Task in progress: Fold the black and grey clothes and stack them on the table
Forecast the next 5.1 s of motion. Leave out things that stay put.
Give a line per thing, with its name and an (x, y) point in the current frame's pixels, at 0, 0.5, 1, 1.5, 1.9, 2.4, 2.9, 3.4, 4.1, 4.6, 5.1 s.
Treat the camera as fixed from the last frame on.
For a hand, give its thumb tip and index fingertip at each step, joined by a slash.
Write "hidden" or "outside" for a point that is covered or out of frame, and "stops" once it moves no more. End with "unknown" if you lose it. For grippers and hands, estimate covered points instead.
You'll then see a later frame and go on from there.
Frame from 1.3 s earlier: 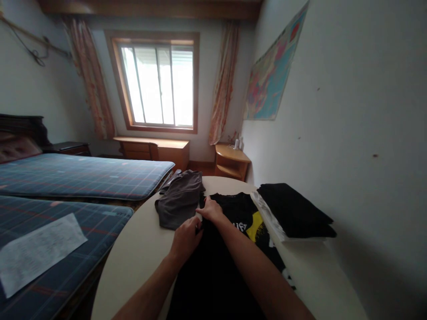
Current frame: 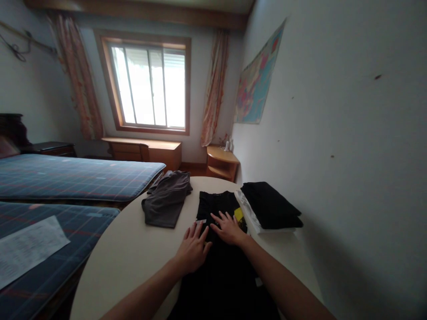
black T-shirt with white and yellow print: (219, 253) (216, 247) (211, 243) (210, 257) (209, 269) (212, 274) (211, 270) (211, 266) (211, 258) (214, 258) (215, 257)
left hand: (209, 244)/(208, 228) (206, 230)/(206, 218) (202, 226)/(203, 216) (181, 273)/(180, 257) (158, 306)/(168, 266) outside (196, 290)/(204, 291) (199, 258)/(196, 251) (189, 274)/(204, 278) (205, 290)/(214, 292) (213, 300)/(228, 290)
right hand: (211, 225)/(212, 214) (209, 216)/(210, 207) (208, 209)/(210, 201) (222, 264)/(219, 252) outside outside outside outside (212, 221)/(208, 214) (211, 217)/(212, 210) (223, 222)/(218, 220)

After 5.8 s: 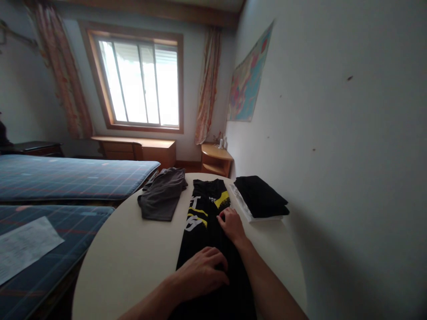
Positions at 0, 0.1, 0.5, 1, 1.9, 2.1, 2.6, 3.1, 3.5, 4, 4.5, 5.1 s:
left hand: (224, 284)/(229, 285) (223, 286)/(229, 286) (222, 289)/(228, 289) (224, 290)/(229, 290) (224, 291)/(229, 290) (220, 296)/(226, 293) (205, 286)/(214, 285) (210, 283)/(217, 283) (200, 307)/(222, 264) (209, 301)/(217, 303) outside (195, 307)/(214, 305)
right hand: (219, 216)/(220, 219) (219, 216)/(218, 218) (221, 213)/(220, 212) (218, 204)/(219, 209) (214, 206)/(215, 207) (212, 208)/(212, 207) (208, 207)/(210, 209) (211, 204)/(212, 205) (215, 221)/(213, 214) (218, 243)/(213, 242) (208, 226)/(212, 230) (208, 219)/(210, 213)

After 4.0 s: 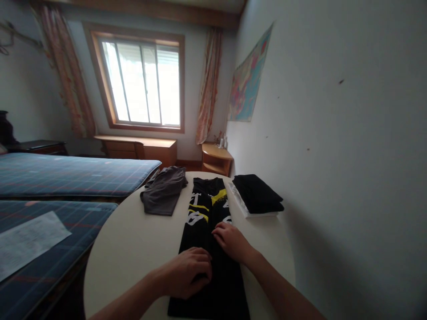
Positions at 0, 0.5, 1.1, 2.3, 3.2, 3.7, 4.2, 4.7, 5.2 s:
black T-shirt with white and yellow print: (209, 237) (209, 237) (208, 239) (208, 237) (207, 237) (207, 237) (207, 256) (208, 249) (204, 234)
left hand: (205, 284)/(212, 285) (186, 310)/(191, 303) (193, 288)/(210, 286) (202, 300)/(208, 301) (210, 285)/(216, 289) (199, 319)/(227, 288) outside (194, 220)/(195, 211) (194, 223)/(192, 209)
right hand: (216, 235)/(211, 235) (206, 221)/(210, 224) (207, 214)/(208, 209) (206, 221)/(203, 217) (211, 208)/(212, 210) (207, 217)/(209, 208) (207, 243)/(208, 230) (204, 206)/(204, 205) unknown

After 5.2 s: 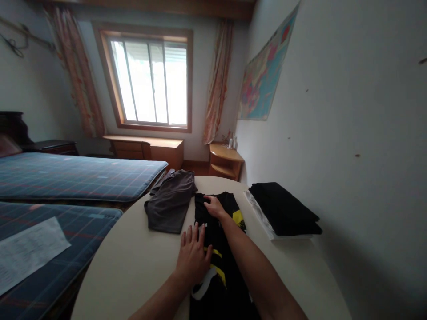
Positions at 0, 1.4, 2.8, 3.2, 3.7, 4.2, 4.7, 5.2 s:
black T-shirt with white and yellow print: (220, 262) (224, 263) (224, 264) (222, 257) (223, 258) (226, 282) (228, 290) (228, 285)
left hand: (207, 246)/(204, 226) (216, 252)/(221, 232) (198, 233)/(201, 223) (203, 224)/(205, 212) (216, 240)/(215, 223) outside/(230, 308) outside outside

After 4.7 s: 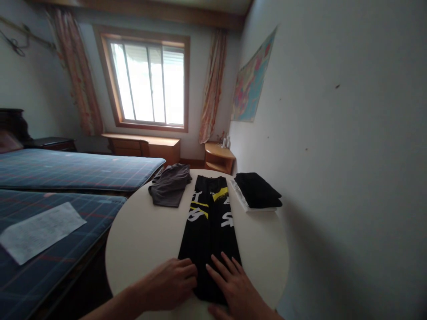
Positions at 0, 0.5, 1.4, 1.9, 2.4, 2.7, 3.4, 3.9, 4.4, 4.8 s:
black T-shirt with white and yellow print: (210, 232) (210, 228) (211, 225) (211, 224) (211, 232) (211, 219) (210, 220) (206, 258) (206, 256) (207, 249)
left hand: (189, 290)/(193, 291) (178, 284)/(198, 269) (184, 259)/(200, 241) (190, 249)/(194, 248) (190, 242)/(192, 246) (197, 197)/(199, 199) (195, 250)/(197, 252) (196, 252)/(200, 249) (191, 248)/(194, 239) (190, 244)/(196, 240)
right hand: (211, 313)/(205, 266) (219, 281)/(204, 263) (215, 241)/(213, 254) (236, 283)/(226, 258) (237, 260)/(231, 260) (230, 202)/(225, 194) (221, 251)/(218, 252) (219, 257)/(217, 257) (221, 247)/(221, 241) (219, 240)/(216, 240)

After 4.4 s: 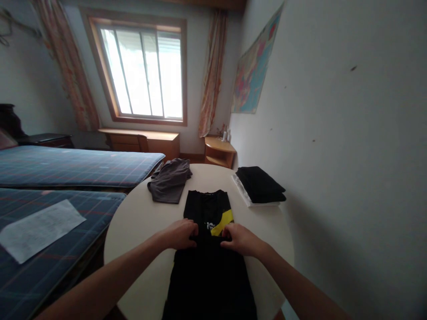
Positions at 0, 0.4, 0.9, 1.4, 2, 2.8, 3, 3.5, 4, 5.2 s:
black T-shirt with white and yellow print: (209, 253) (209, 247) (210, 226) (209, 228) (209, 227) (208, 225) (208, 225) (208, 226) (208, 228) (210, 223)
left hand: (193, 246)/(195, 237) (192, 242)/(198, 238) (198, 185)/(201, 184) (193, 193)/(197, 188) (204, 200)/(203, 192) (203, 215)/(205, 204) (199, 214)/(198, 203) (195, 201)/(193, 194) (192, 196)/(192, 193) (187, 214)/(191, 209)
right hand: (223, 245)/(224, 238) (222, 238)/(219, 238) (219, 185)/(218, 185) (221, 191)/(217, 189) (207, 202)/(209, 194) (208, 216)/(205, 206) (211, 213)/(214, 202) (217, 200)/(219, 193) (223, 194)/(223, 191) (235, 212)/(231, 209)

